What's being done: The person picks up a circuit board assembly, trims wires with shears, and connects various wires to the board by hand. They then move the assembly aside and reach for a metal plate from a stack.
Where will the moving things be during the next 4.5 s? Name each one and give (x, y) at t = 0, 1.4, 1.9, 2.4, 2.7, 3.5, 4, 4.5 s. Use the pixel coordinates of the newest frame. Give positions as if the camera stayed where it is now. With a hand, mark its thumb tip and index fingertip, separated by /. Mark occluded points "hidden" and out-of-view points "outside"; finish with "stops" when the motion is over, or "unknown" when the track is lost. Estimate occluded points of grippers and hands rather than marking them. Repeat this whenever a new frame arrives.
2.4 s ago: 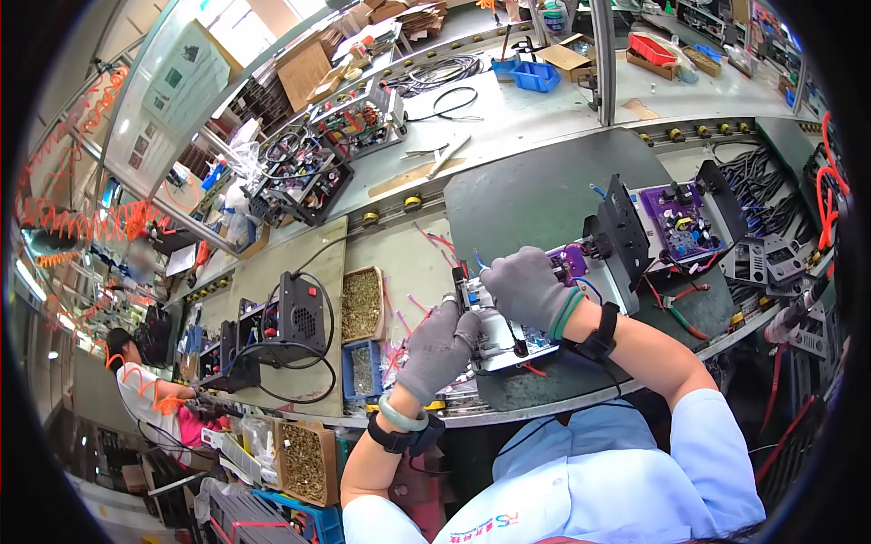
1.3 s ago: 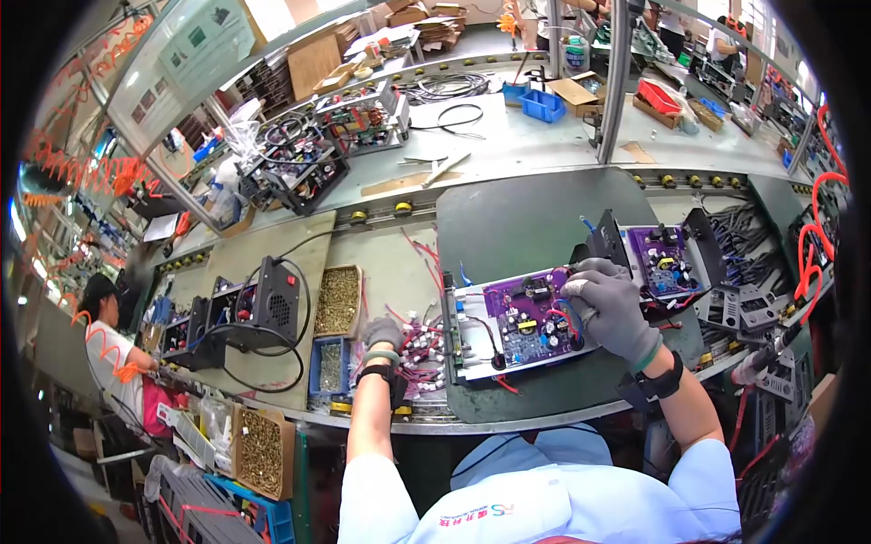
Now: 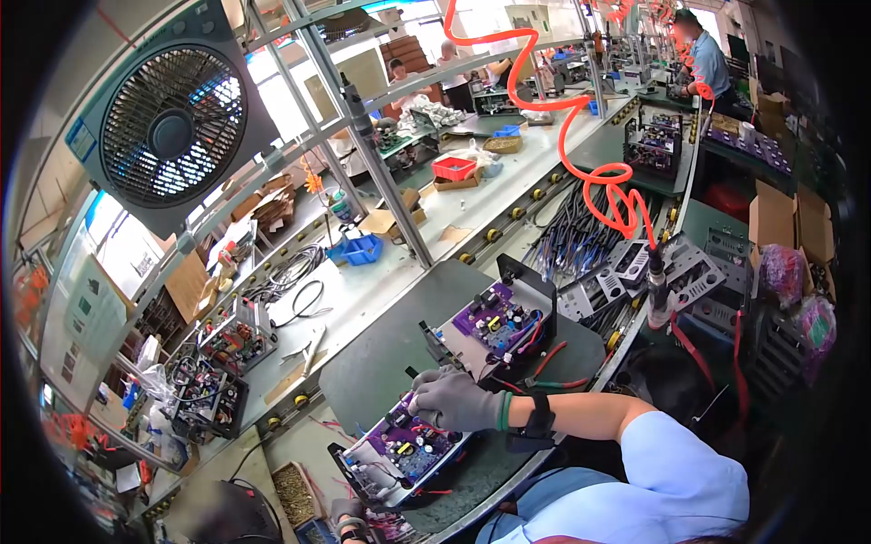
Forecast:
red wire with pink terminal sleeves: hidden (412, 423) (376, 405) (391, 424) (397, 429) (385, 420) (395, 422) (386, 424)
left hand: (351, 500)/(348, 507) (414, 454)/(412, 456) (370, 408)/(378, 421) (401, 432)/(401, 427) (407, 438)/(406, 430) (403, 423)/(402, 424) stops
right hand: (420, 414)/(416, 411) (407, 447)/(403, 440) (420, 424)/(420, 416) (423, 420)/(418, 416) (420, 423)/(416, 420) (403, 416)/(400, 410) (403, 417)/(411, 407) (403, 417)/(408, 408)

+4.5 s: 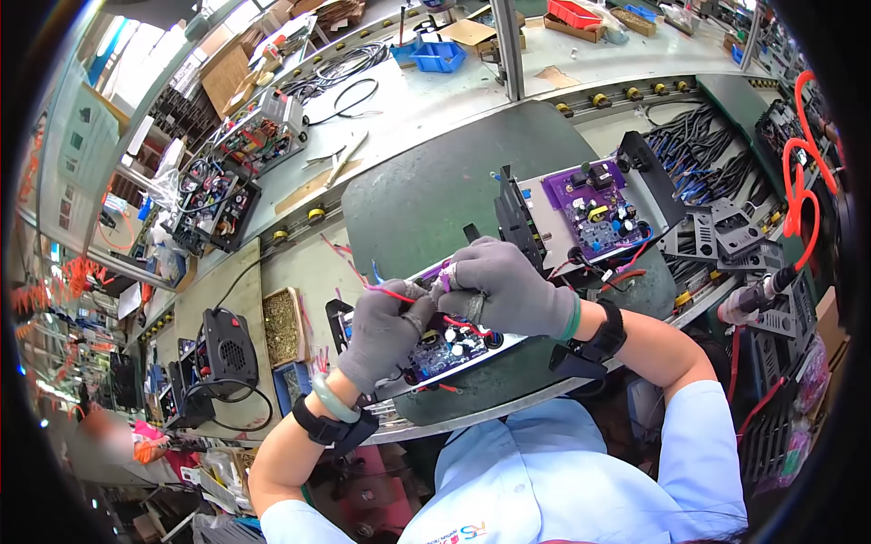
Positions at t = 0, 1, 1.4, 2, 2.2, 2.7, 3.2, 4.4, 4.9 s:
metal chassis with purple circuit board: (425, 330) (425, 330) (425, 330) (432, 330) (433, 330) (433, 327) (430, 322) (308, 355) (308, 355)
metal chassis with purple circuit board: (592, 215) (592, 215) (592, 215) (592, 215) (592, 215) (592, 215) (592, 215) (589, 220) (463, 275)
red wire with pink terminal sleeves: (415, 303) (465, 282) (454, 272) (450, 266) (452, 268) (451, 286) (454, 296) hidden (307, 342)
dark green work pallet: (476, 256) (476, 256) (476, 256) (476, 256) (476, 256) (476, 256) (476, 256) (481, 256) (415, 282)
left hand: (436, 301)/(432, 308) (484, 311)/(477, 307) (449, 286)/(451, 280) (456, 284)/(453, 282) (460, 284)/(455, 283) (461, 290)/(451, 277) (459, 278)/(448, 281) (573, 274)/(532, 205) (414, 331)/(396, 293)
right hand: (444, 308)/(455, 295) (483, 299)/(484, 284) (481, 283)/(470, 232) (498, 280)/(485, 236) (496, 281)/(483, 236) (496, 282)/(495, 243) (502, 287)/(496, 245) (655, 206)/(664, 196) (549, 200)/(540, 213)

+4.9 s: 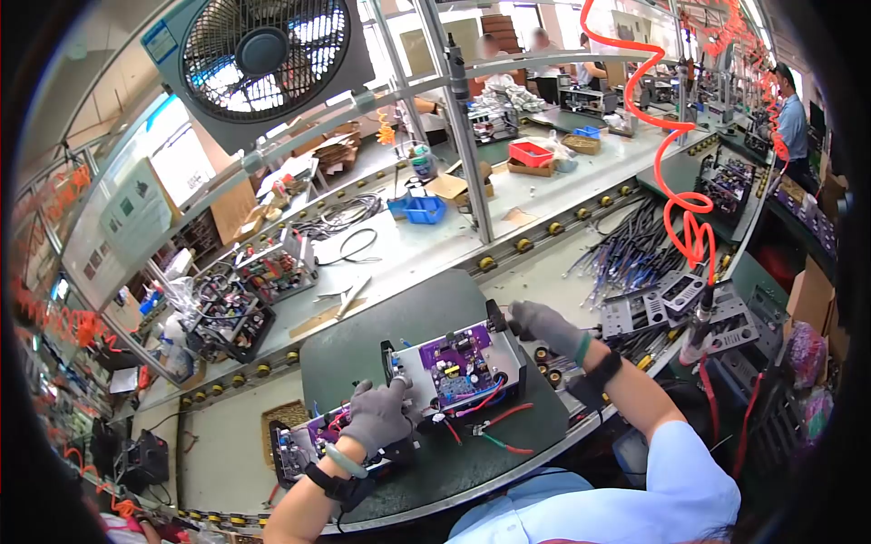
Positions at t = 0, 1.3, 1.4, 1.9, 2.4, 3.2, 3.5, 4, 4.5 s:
left hand: (419, 412)/(404, 385) (413, 432)/(407, 400) (413, 433)/(407, 401) (413, 434)/(407, 400) (413, 434)/(407, 400) (408, 436)/(401, 403) (456, 403)/(449, 392) (465, 359)/(462, 365) (388, 374)/(370, 346)
right hand: (509, 309)/(505, 321) (444, 335)/(437, 336) (443, 331)/(436, 329) (442, 333)/(436, 332) (468, 332)/(469, 329) (461, 339)/(459, 334) (475, 393)/(474, 390) (476, 356)/(475, 353) (471, 351)/(472, 353)

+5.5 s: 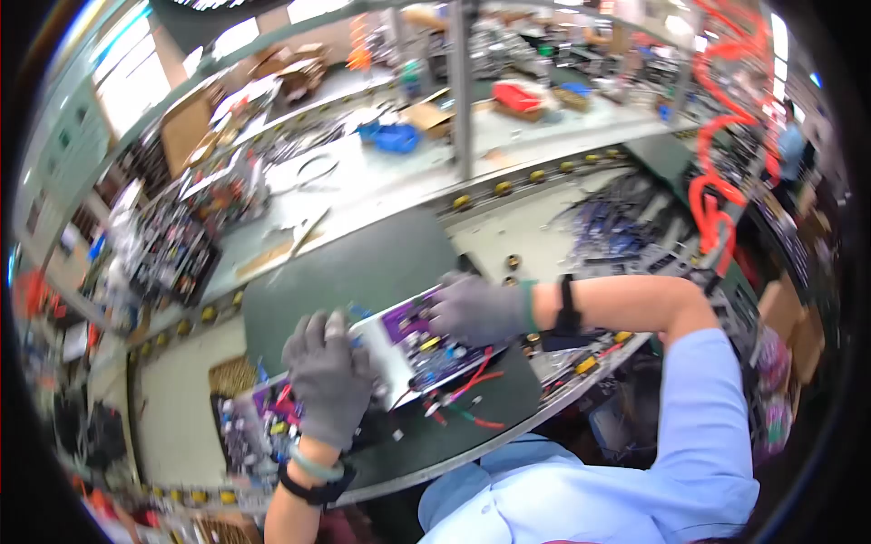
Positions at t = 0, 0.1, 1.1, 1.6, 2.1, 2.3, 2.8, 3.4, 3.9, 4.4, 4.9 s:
left hand: (367, 347)/(350, 320) (448, 381)/(430, 371) (475, 343)/(497, 377) (366, 354)/(341, 324) (361, 357)/(343, 322) (363, 356)/(349, 324) (421, 436)/(417, 410) (408, 427)/(384, 417) (422, 444)/(441, 453) (375, 347)/(367, 357) (387, 332)/(380, 347)
right hand: (456, 331)/(452, 330) (459, 333)/(455, 331) (487, 352)/(489, 345) (472, 314)/(468, 316) (472, 308)/(470, 310) (467, 315)/(463, 316) (473, 314)/(464, 312) (472, 369)/(471, 356) (449, 422)/(450, 403) (452, 419)/(439, 417) (410, 405)/(401, 397)

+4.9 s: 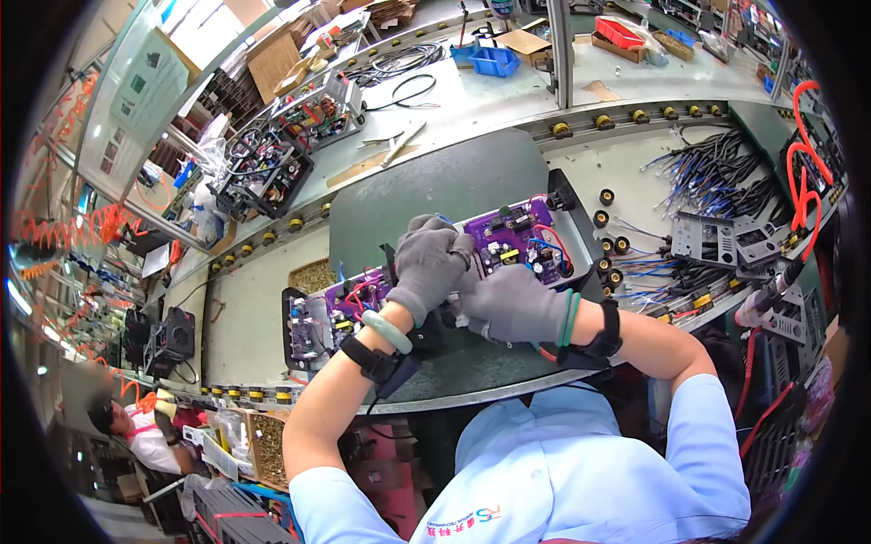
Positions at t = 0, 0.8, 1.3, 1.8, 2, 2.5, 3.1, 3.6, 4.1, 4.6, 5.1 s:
left hand: (466, 238)/(458, 254) (467, 238)/(458, 251) (466, 234)/(458, 249) (468, 235)/(461, 248) (467, 235)/(458, 248) (467, 234)/(456, 246) (446, 264)/(444, 240) (438, 241)/(433, 241) (429, 261)/(422, 262) (432, 255)/(425, 260) (450, 274)/(441, 260)
right hand: (477, 317)/(470, 308) (478, 296)/(479, 294) (475, 300)/(476, 297) (477, 300)/(474, 296) (479, 299)/(478, 295) (468, 299)/(477, 295) (442, 264)/(439, 256) (463, 254)/(458, 246) (463, 257)/(461, 255) (453, 263)/(455, 257) (456, 276)/(469, 262)

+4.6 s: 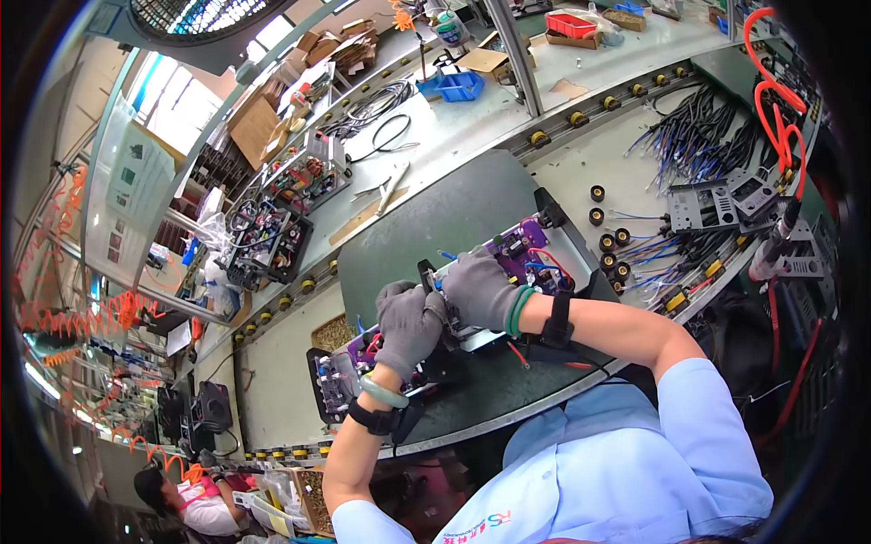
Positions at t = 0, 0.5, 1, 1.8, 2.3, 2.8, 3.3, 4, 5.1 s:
metal chassis with purple circuit board: (506, 276) (505, 278) (501, 282) (503, 286) (519, 284) (522, 278) (520, 273) (428, 347) (428, 347)
dark green work pallet: (457, 292) (457, 292) (457, 292) (457, 292) (457, 292) (457, 292) (457, 292) (478, 296) (443, 325)
left hand: (437, 295)/(432, 300) (454, 311)/(443, 300) (443, 312)/(421, 307) (449, 310)/(431, 307) (458, 316)/(441, 320) (455, 315)/(441, 321) (457, 315)/(444, 317) (331, 430)/(316, 423) (319, 443)/(314, 439)
right hand: (460, 297)/(460, 291) (463, 310)/(473, 294) (456, 286)/(454, 285) (514, 211)/(511, 193) (573, 228)/(569, 207) (627, 299)/(624, 299) (625, 251)/(618, 245) (631, 226)/(632, 215) (615, 192)/(604, 182)

